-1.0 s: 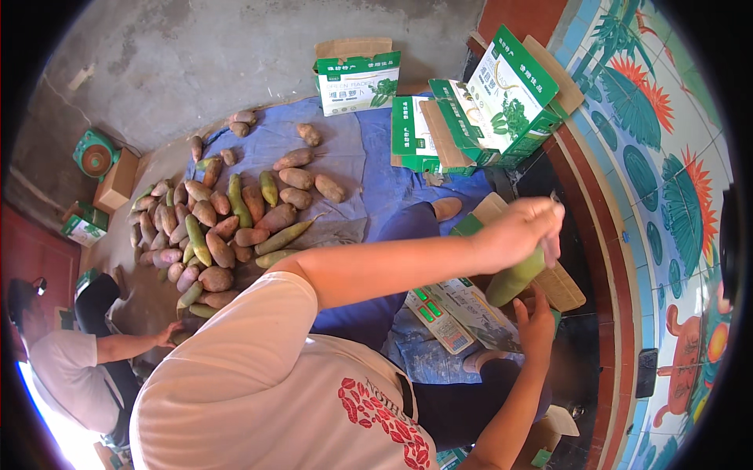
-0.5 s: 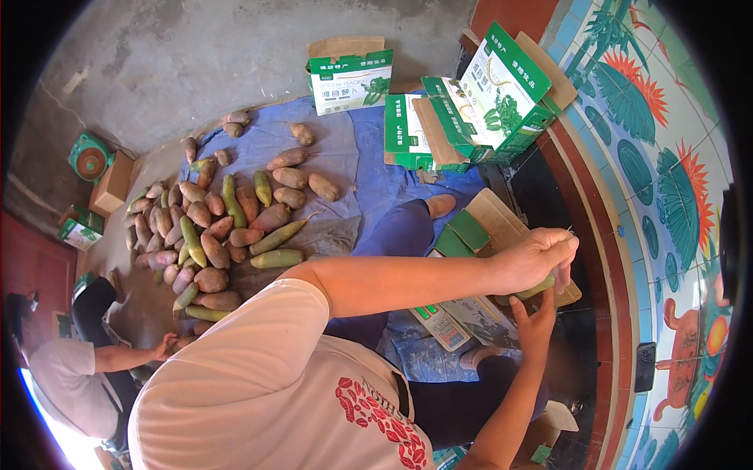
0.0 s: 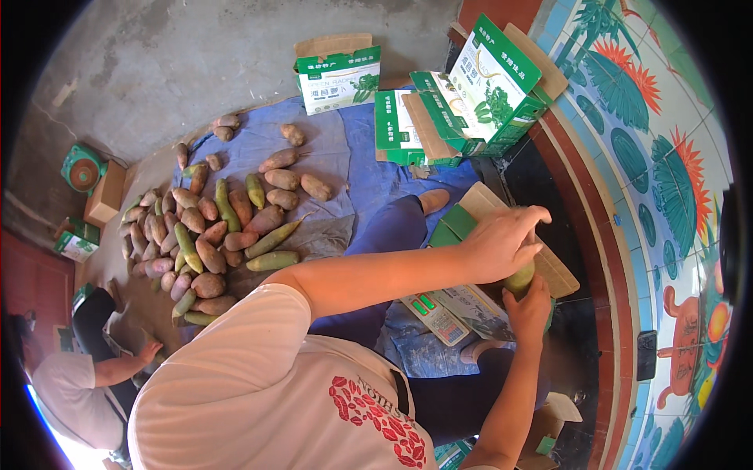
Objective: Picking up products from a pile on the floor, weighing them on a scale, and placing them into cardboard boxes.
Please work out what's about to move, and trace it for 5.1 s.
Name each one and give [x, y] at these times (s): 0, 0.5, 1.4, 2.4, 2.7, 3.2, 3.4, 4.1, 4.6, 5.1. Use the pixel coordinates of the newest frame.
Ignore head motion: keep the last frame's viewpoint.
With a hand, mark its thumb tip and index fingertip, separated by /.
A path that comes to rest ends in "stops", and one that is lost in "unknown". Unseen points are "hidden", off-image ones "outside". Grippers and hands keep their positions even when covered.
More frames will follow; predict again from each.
green radish with thin root: [519, 277] [502, 281] [486, 295] hidden hidden hidden hidden hidden hidden hidden
short thick green radish: [272, 261] [272, 261] [272, 261] [272, 261] [272, 261] [266, 259] [268, 261] [287, 260] [329, 179] [491, 223]
open green and white cardboard box: [494, 273] [495, 268] [493, 269] [491, 280] [485, 272] [492, 267] [494, 266] [491, 269] [475, 274] [481, 261]
left hand: [542, 252]/[548, 228] [483, 285]/[500, 260] [479, 299]/[476, 287] [313, 200]/[314, 198] [278, 273]/[276, 273] [295, 273]/[298, 259] [299, 273]/[303, 259] [298, 274]/[293, 259] [311, 184]/[301, 168] [469, 198]/[474, 174]
right hand: [512, 291]/[534, 273] [506, 298]/[521, 272] [492, 315]/[497, 305] [479, 296]/[484, 291] [477, 294]/[481, 289] [480, 291]/[483, 287] [481, 296]/[483, 293] [474, 296]/[476, 291] [460, 291]/[461, 292] [463, 286]/[461, 282]

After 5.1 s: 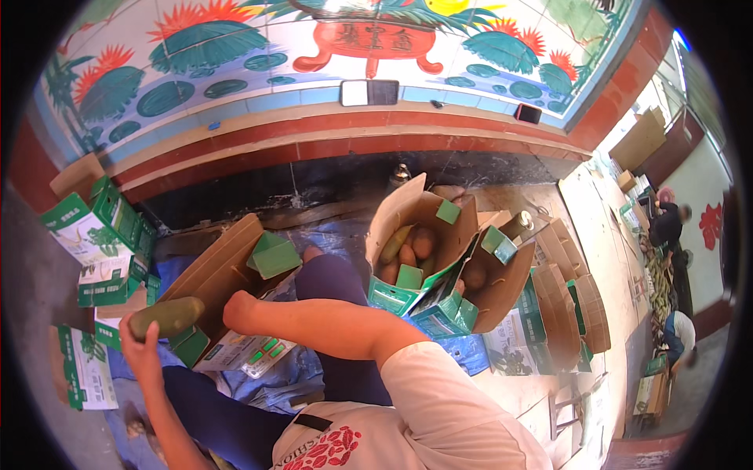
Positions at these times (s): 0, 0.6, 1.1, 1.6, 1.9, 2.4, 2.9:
short thick green radish: [166, 318] [224, 301] hidden hidden hidden hidden hidden
open green and white cardboard box: [226, 300] [222, 304] [237, 304] [237, 295] [238, 294] [240, 287] [233, 296]
left hand: [152, 327]/[136, 315] [214, 298]/[206, 297] [149, 345]/[146, 342] [227, 453]/[229, 452] outside outside outside
right hand: [245, 326]/[243, 324] [242, 331]/[239, 329] [260, 311]/[264, 309] [261, 304]/[261, 294] [258, 298]/[260, 287] [257, 292]/[258, 279] [241, 287]/[246, 278]

